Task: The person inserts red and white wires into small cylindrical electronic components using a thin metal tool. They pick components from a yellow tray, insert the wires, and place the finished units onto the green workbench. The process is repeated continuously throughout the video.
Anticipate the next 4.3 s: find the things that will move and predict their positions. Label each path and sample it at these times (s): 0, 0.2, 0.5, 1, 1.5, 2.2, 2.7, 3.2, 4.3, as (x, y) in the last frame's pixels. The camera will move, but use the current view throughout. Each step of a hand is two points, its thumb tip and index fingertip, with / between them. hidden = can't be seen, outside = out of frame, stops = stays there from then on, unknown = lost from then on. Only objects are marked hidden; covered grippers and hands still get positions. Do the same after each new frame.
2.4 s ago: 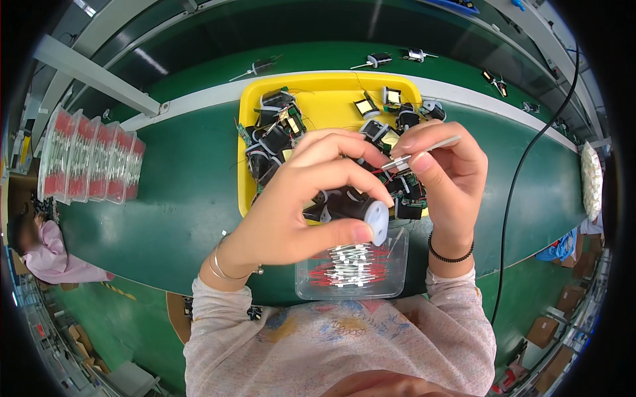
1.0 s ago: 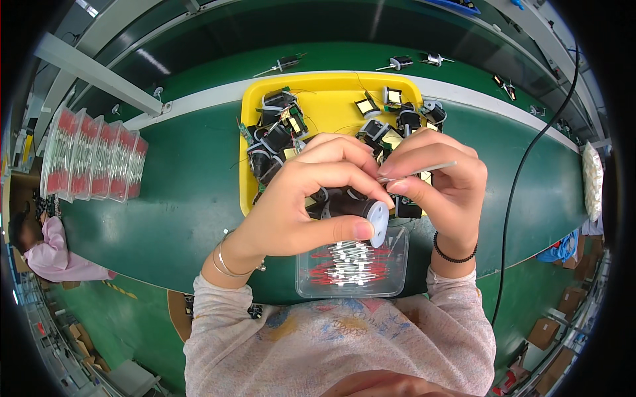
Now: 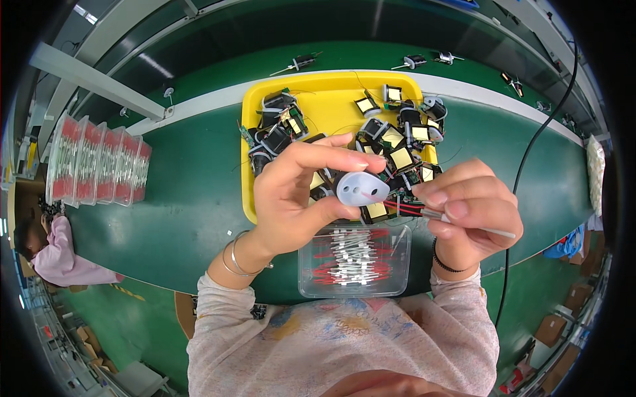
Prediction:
black component with gray cap: (356, 188) (358, 188) (359, 186) (354, 185) (355, 190) (345, 184) (344, 163) (340, 136) (300, 56)
metal pin with red wires: (452, 220) (445, 229) (437, 227) (411, 235) (393, 220) (382, 186) (381, 144) (385, 120) (310, 41)
left hand: (367, 220)/(349, 162) (362, 216)/(352, 163) (363, 213)/(353, 165) (360, 210)/(344, 163) (363, 218)/(356, 164) (354, 202)/(342, 178) (350, 174)/(335, 159) (346, 136)/(333, 125) (324, 142)/(326, 118)
right hand: (409, 225)/(442, 209) (407, 226)/(439, 216) (402, 220)/(432, 210) (396, 224)/(422, 216) (386, 213)/(397, 197) (394, 190)/(390, 187) (378, 157)/(377, 144) (377, 120)/(380, 88) (354, 277)/(343, 267)

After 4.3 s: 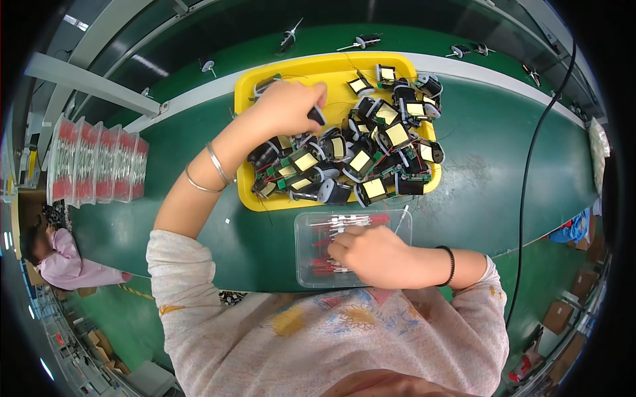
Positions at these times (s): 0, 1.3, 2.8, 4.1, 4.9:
black component with gray cap: (314, 114) (279, 144) (341, 147) (335, 148) (331, 147)
metal pin with red wires: hidden (385, 111) (440, 153) (429, 178) (425, 181)
left hand: (318, 125)/(319, 101) (306, 175)/(303, 112) (344, 158)/(336, 124) (346, 158)/(330, 120) (345, 155)/(324, 122)
right hand: (355, 263)/(343, 252) (382, 123)/(386, 98) (406, 173)/(427, 151) (385, 179)/(410, 157) (385, 182)/(401, 154)

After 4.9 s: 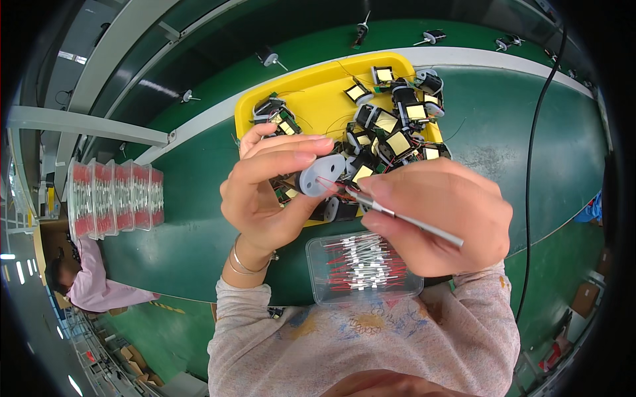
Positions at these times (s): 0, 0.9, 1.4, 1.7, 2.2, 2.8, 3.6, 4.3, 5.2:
black component with gray cap: (318, 177) (320, 188) (315, 165) (314, 140) (280, 62) (238, 65) stops
metal pin with red wires: (402, 216) (359, 188) (355, 157) (354, 121) (313, 43) (244, 50) stops
black component with gray cap: hidden hidden hidden hidden hidden hidden (326, 130) (312, 156) (337, 192)
metal pin with red wires: hidden hidden hidden hidden hidden hidden (402, 156) (396, 117) (396, 129)
left hand: (335, 181)/(304, 157) (344, 204)/(320, 172) (343, 178)/(319, 149) (327, 150)/(316, 121) (290, 64)/(281, 52) (300, 127)/(299, 120) (326, 149)/(312, 112) (333, 188)/(337, 138) (359, 228)/(368, 185)
right hand: (373, 209)/(379, 186) (380, 204)/(370, 183) (365, 160)/(358, 146) (352, 128)/(352, 108) (401, 105)/(403, 64) (375, 280)/(366, 274) (408, 149)/(397, 135) (413, 102)/(405, 89) (387, 148)/(359, 142)

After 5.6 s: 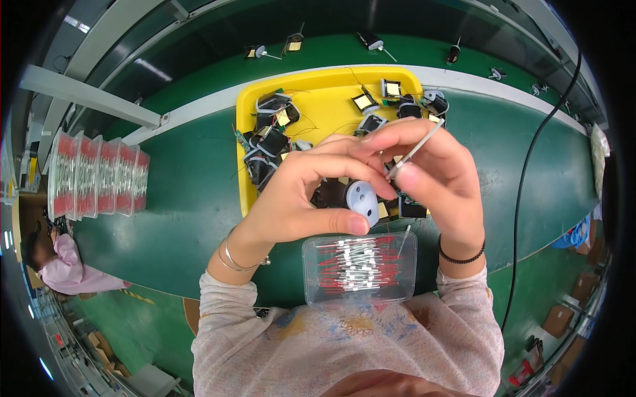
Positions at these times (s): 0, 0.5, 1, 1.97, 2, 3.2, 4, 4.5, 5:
black component with gray cap: (350, 198) (343, 202) (350, 186) (350, 190) (351, 189) (344, 194) (347, 165) (280, 45) (257, 52)
metal pin with red wires: (412, 153) (414, 166) (465, 209) (424, 241) (425, 240) (387, 196) (406, 142) (307, 31) (280, 47)
left hand: (370, 237)/(384, 193) (364, 248)/(376, 196) (374, 229)/(360, 165) (367, 208)/(341, 168) (366, 207)/(339, 168) (352, 207)/(335, 188) (347, 161)/(335, 151) (286, 43)/(280, 42) (302, 116)/(299, 105)
right hand: (404, 162)/(377, 145) (393, 181)/(392, 164) (438, 217)/(471, 188) (385, 241)/(426, 219) (385, 241)/(426, 219) (396, 220)/(396, 192) (385, 135)/(384, 122) (402, 156)/(410, 119) (363, 285)/(354, 278)

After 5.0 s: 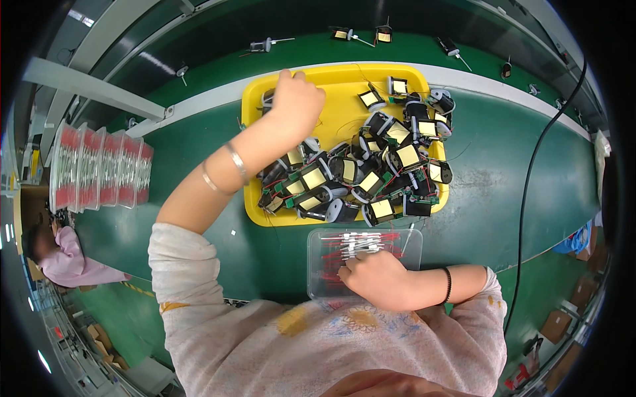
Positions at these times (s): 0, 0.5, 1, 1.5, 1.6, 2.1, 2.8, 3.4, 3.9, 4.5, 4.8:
black component with gray cap: hidden (316, 82) (347, 152) (364, 195) (363, 197) (357, 178) (364, 178) (361, 172) (357, 173) (355, 172) (352, 172)
metal pin with red wires: hidden hidden (420, 177) (419, 148) (416, 148) (507, 142) (453, 219) (428, 236) (435, 229) stops
left hand: (309, 111)/(306, 100) (323, 97)/(318, 82) (358, 177)/(362, 120) (366, 233)/(379, 185) (362, 236)/(377, 188) (362, 206)/(370, 161) (371, 193)/(368, 151) (372, 191)/(365, 146) (365, 190)/(361, 147) stops
right hand: (365, 282)/(356, 274) (364, 283)/(353, 273) (455, 148)/(436, 120) (430, 142)/(430, 109) (414, 151)/(411, 122) (499, 147)/(499, 127) (429, 208)/(456, 195) (408, 221)/(437, 216) (412, 214)/(436, 208) (413, 211)/(436, 205) (415, 208)/(437, 200)

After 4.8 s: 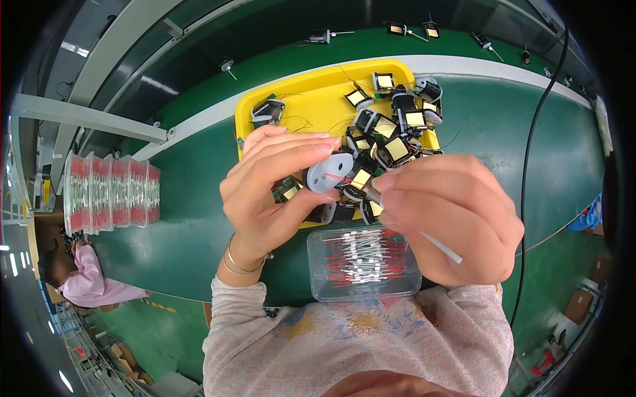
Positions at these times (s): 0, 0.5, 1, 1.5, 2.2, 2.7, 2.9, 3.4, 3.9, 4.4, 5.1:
black component with gray cap: (326, 174) (326, 174) (326, 172) (326, 172) (323, 181) (322, 185) (319, 185) stops
metal pin with red wires: (404, 219) (408, 222) (405, 222) (399, 222) (408, 229) (409, 236) (401, 246) (400, 247) (389, 249) (387, 252) (393, 245)
left hand: (342, 189)/(325, 149) (341, 189)/(323, 149) (342, 188)/(324, 148) (346, 189)/(324, 147) (341, 199)/(316, 156) (340, 203)/(316, 160) (340, 205)/(312, 161) (340, 203)/(314, 161) (337, 203)/(308, 159) (331, 198)/(303, 158) (334, 199)/(309, 159)
right hand: (391, 202)/(401, 191) (394, 208)/(403, 195) (390, 213)/(399, 196) (383, 209)/(399, 195) (387, 217)/(405, 206) (387, 223)/(407, 209) (383, 221)/(401, 217) (381, 231)/(399, 222) (386, 243)/(394, 227) (382, 247)/(385, 229) (384, 233)/(390, 223)

